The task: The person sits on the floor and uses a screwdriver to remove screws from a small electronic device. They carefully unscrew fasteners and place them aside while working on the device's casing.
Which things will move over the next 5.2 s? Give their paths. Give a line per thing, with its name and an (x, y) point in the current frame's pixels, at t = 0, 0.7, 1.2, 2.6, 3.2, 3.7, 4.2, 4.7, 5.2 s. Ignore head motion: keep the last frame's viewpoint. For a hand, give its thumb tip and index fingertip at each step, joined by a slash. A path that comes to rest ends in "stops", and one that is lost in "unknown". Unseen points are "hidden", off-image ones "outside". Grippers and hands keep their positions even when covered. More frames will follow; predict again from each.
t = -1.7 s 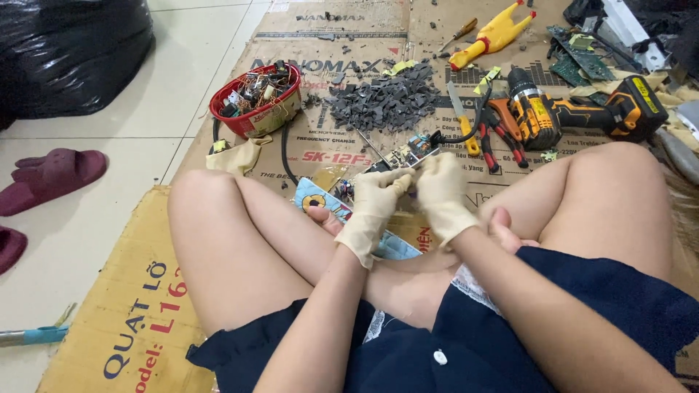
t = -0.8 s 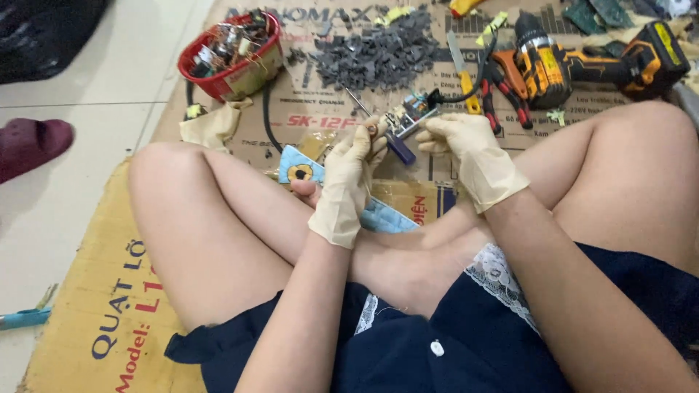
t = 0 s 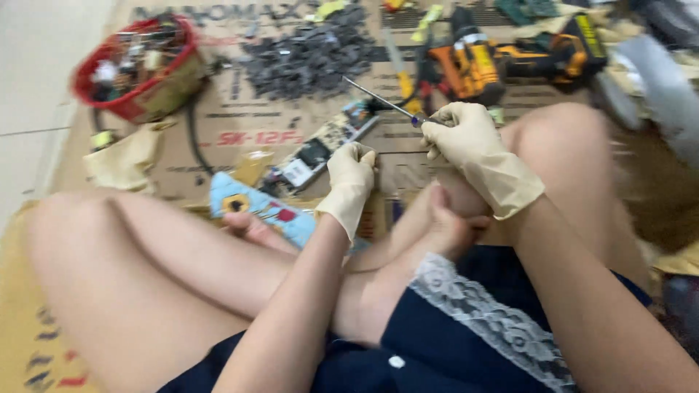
long screwdriver with dark blue handle: (408, 115) (465, 115) (425, 116) (425, 149) (370, 132) (317, 118) (341, 136) (327, 131) (318, 136)
small copper wire coil: (355, 146) (388, 157) (360, 141) (367, 162) (373, 166) hidden hidden hidden hidden
left hand: (371, 154)/(373, 156) (398, 165)/(396, 151) (369, 149)/(365, 140) (369, 172)/(365, 155) (378, 174)/(372, 160) (374, 169)/(366, 161) (380, 171)/(373, 166) (380, 180)/(372, 175) (383, 177)/(376, 173)
right hand: (425, 128)/(426, 129) (476, 126)/(469, 126) (445, 138)/(440, 120) (465, 155)/(467, 151) (410, 135)/(434, 135) (387, 128)/(411, 124) (406, 140)/(435, 144) (415, 135)/(418, 136) (389, 150)/(407, 157)

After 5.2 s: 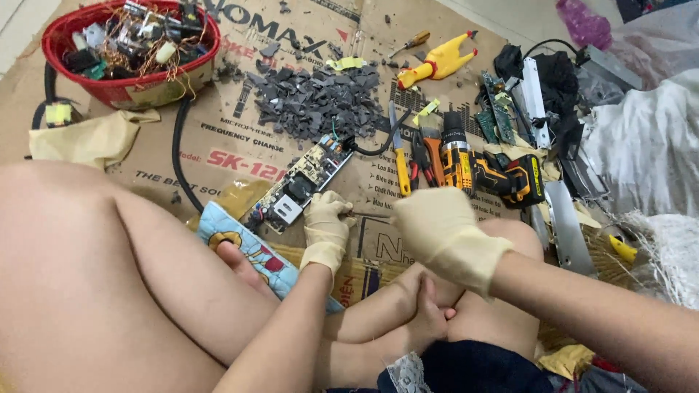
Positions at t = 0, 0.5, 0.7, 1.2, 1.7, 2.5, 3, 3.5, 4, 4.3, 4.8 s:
long screwdriver with dark blue handle: (389, 217) (350, 211) (399, 215) (430, 251) (442, 239) (447, 238) (445, 239) (451, 239) (449, 240) (450, 244) (441, 232)
left hand: (355, 222)/(350, 217) (355, 220)/(352, 217) (354, 227)/(351, 215) (359, 202)/(345, 185) (356, 203)/(348, 200) (355, 187)/(361, 184) (358, 197)/(348, 197) (366, 196)/(357, 201) (359, 204)/(353, 204) (343, 211)/(337, 210) (349, 183)/(356, 185)
right hand: (401, 221)/(414, 232) (375, 211)/(374, 219) (409, 212)/(425, 224) (444, 255)/(443, 263) (447, 243)/(439, 248) (452, 247)/(442, 248) (449, 248)/(439, 248) (454, 249)/(442, 248) (453, 251)/(441, 252) (452, 252)/(439, 252) (424, 219)/(415, 220)

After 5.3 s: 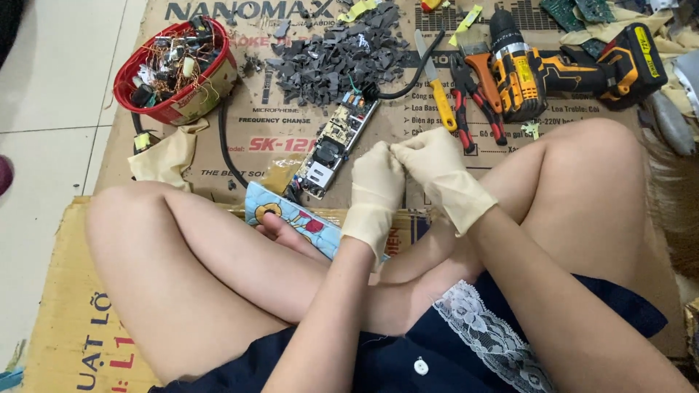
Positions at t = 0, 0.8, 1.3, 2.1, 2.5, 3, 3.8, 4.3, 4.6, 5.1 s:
long screwdriver with dark blue handle: hidden hidden hidden hidden (443, 151) (443, 151) (443, 151) (443, 151) (456, 164) (455, 147)
small copper wire coil: hidden hidden hidden (413, 148) (414, 162) (389, 151) hidden hidden hidden hidden
left hand: (390, 154)/(390, 157) (424, 175)/(424, 176) (424, 162)/(411, 160) (398, 150)/(399, 135) (431, 176)/(424, 152) (376, 141)/(397, 154) (405, 156)/(408, 160) (409, 173)/(409, 153) (401, 174)/(408, 159) (428, 190)/(429, 193)
right hand: (397, 150)/(395, 151) (419, 156)/(416, 169) (420, 147)/(420, 159) (423, 135)/(420, 151) (418, 152)/(417, 165) (434, 148)/(420, 162) (405, 163)/(409, 150) (440, 163)/(459, 154) (444, 169)/(469, 167) (455, 155)/(460, 170)

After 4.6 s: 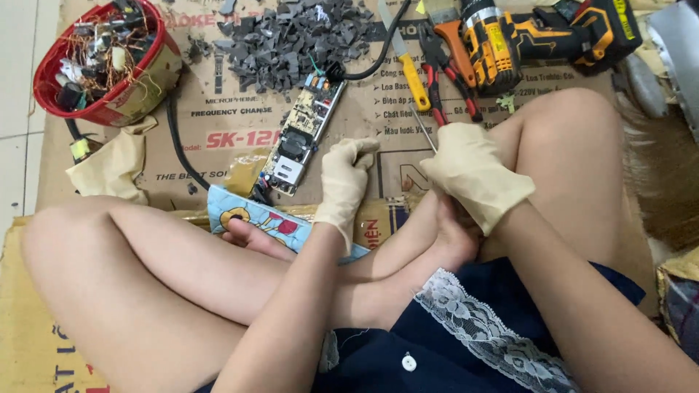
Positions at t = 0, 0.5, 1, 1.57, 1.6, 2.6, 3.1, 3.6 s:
long screwdriver with dark blue handle: (434, 150) (433, 133) (427, 158) (413, 169) (412, 170) (384, 154) (373, 162) (395, 141)
left hand: (375, 161)/(382, 145) (404, 176)/(405, 179) (361, 148)/(364, 138) (367, 164)/(356, 141) (367, 164)/(357, 141) (369, 165)/(362, 150) (373, 170)/(367, 155) (365, 172)/(364, 157)
right hand: (419, 153)/(443, 150) (430, 139)/(435, 153) (445, 172)/(436, 170) (441, 193)/(433, 193) (440, 194)/(433, 193) (432, 180)/(432, 184) (434, 180)/(433, 181) (443, 165)/(451, 165)

